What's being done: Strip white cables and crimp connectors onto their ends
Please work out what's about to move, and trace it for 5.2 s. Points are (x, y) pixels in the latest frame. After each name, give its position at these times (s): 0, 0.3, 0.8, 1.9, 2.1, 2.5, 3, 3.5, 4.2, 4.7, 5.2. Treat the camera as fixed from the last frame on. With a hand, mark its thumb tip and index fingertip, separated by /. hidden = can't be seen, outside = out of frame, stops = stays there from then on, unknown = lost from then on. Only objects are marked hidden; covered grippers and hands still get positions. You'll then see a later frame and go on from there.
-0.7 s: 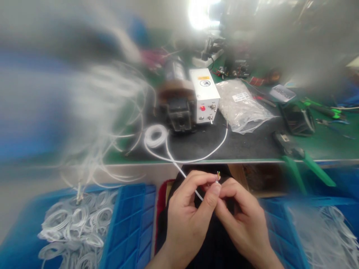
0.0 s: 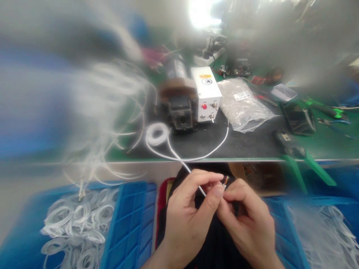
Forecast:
left hand: (217, 186)/(223, 180) (216, 182)/(224, 176) (215, 186)/(216, 176) (214, 183)/(219, 178) (213, 183)/(217, 178) (211, 182)/(215, 177) (211, 181)/(212, 175) (210, 177)/(212, 179) (218, 184)/(220, 183) (220, 188)/(224, 186) (220, 188)/(222, 186)
right hand: (218, 196)/(223, 208) (216, 196)/(221, 207) (215, 195)/(221, 208) (215, 195)/(218, 205) (215, 196)/(217, 205) (214, 195)/(216, 204) (215, 195)/(217, 204) (214, 192)/(217, 201) (216, 192)/(217, 199) (225, 180)/(225, 180) (226, 180)/(227, 186)

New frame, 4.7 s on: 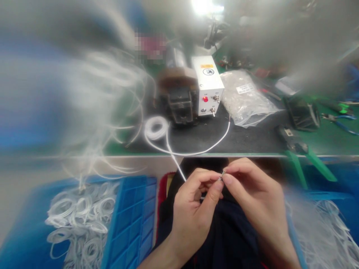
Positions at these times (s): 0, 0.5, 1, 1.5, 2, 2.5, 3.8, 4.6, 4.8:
left hand: (220, 183)/(224, 181) (220, 183)/(222, 181) (219, 184)/(222, 182) (220, 185)/(225, 185) (220, 184)/(222, 190) (216, 186)/(221, 188) (214, 185)/(218, 190) stops
right hand: (226, 175)/(226, 175) (227, 175)/(228, 181) (231, 184)/(232, 181) (229, 180)/(229, 185) (223, 177)/(225, 184) (226, 187)/(227, 186) (222, 185)/(226, 193) (219, 187)/(222, 189) (219, 185)/(222, 189)

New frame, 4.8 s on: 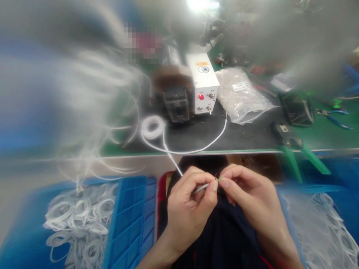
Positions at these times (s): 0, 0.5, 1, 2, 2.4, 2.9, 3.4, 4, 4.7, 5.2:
left hand: (211, 182)/(215, 188) (212, 182)/(215, 187) (214, 180)/(217, 186) (214, 179)/(218, 184) (218, 181)/(223, 183) (217, 178)/(221, 184) (218, 180)/(222, 185) (219, 180)/(223, 183) (216, 178)/(221, 185) (217, 180)/(222, 187)
right hand: (217, 182)/(220, 186) (218, 180)/(221, 188) (222, 180)/(224, 188) (222, 175)/(224, 185) (226, 175)/(227, 184) (224, 175)/(226, 184) (226, 176)/(227, 182) (227, 175)/(229, 185) (224, 177)/(224, 179) (224, 177)/(228, 183)

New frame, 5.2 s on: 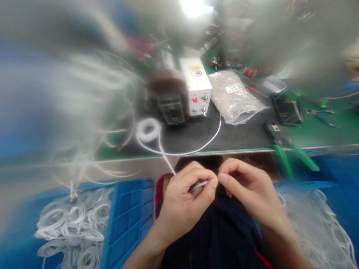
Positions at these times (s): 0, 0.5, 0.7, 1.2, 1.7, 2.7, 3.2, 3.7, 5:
coiled white cable: (160, 149) (160, 148) (161, 149) (161, 149) (161, 148) (179, 137) (205, 131) (206, 134) (198, 138)
green-handled crimping pliers: (284, 143) (284, 143) (284, 143) (284, 143) (284, 143) (284, 143) (288, 138) (293, 146) hidden
left hand: (212, 180)/(216, 186) (212, 181)/(216, 176) (211, 178)/(216, 180) (212, 178)/(216, 183) (215, 175)/(218, 182) (263, 153)/(267, 158) (278, 139)/(281, 144) (278, 136)/(278, 141) (278, 152)/(281, 155)
right hand: (218, 176)/(221, 183) (219, 171)/(221, 179) (218, 172)/(221, 180) (219, 174)/(222, 183) (224, 172)/(223, 177) (270, 149)/(268, 157) (279, 155)/(303, 139) (292, 159)/(290, 150) unknown

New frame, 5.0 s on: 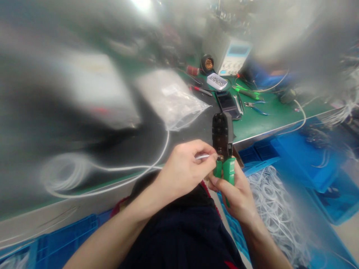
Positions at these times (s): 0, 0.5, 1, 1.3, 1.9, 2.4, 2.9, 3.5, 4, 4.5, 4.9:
coiled white cable: (101, 170) (100, 170) (101, 170) (101, 170) (100, 169) (84, 171) (64, 176) (39, 180) (47, 179) (72, 178) (72, 178)
green-handled crimping pliers: hidden (222, 155) (223, 155) (222, 155) (223, 155) (235, 140) (227, 139) stops
small clear plastic connector: hidden hidden hidden hidden hidden hidden hidden hidden (197, 124) (179, 177) (176, 182)
left hand: (214, 157)/(217, 160) (213, 158)/(217, 160) (212, 158)/(216, 160) (212, 158)/(216, 160) (212, 158)/(217, 160) (197, 158)/(198, 166) (159, 160)/(165, 165) (118, 177)/(131, 175) (139, 182)/(147, 189) (167, 187)/(172, 197) (166, 187)/(171, 198)

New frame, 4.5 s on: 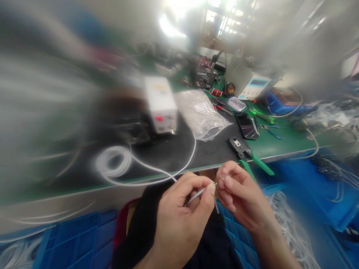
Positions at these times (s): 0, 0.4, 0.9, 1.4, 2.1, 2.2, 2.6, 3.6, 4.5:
coiled white cable: (143, 164) (142, 165) (141, 165) (141, 168) (140, 169) (139, 169) (123, 171) (130, 167) (131, 167)
small clear plastic connector: (221, 178) (217, 182) (216, 187) (216, 195) (213, 198) (212, 196) (170, 158) (137, 146) (138, 145)
left hand: (209, 185)/(214, 194) (208, 186)/(213, 195) (207, 189)/(214, 198) (210, 200)/(218, 202) (209, 201)/(210, 201) (208, 199)/(207, 199) (172, 169)/(164, 171) (128, 168)/(125, 166) (129, 168)/(125, 166)
right hand: (226, 179)/(226, 175) (220, 180)/(216, 179) (215, 187)/(212, 183) (217, 195)/(211, 194) (214, 198)/(210, 197) (213, 197)/(209, 193) (171, 183)/(166, 183) (137, 161)/(143, 170) (139, 161)/(143, 168)

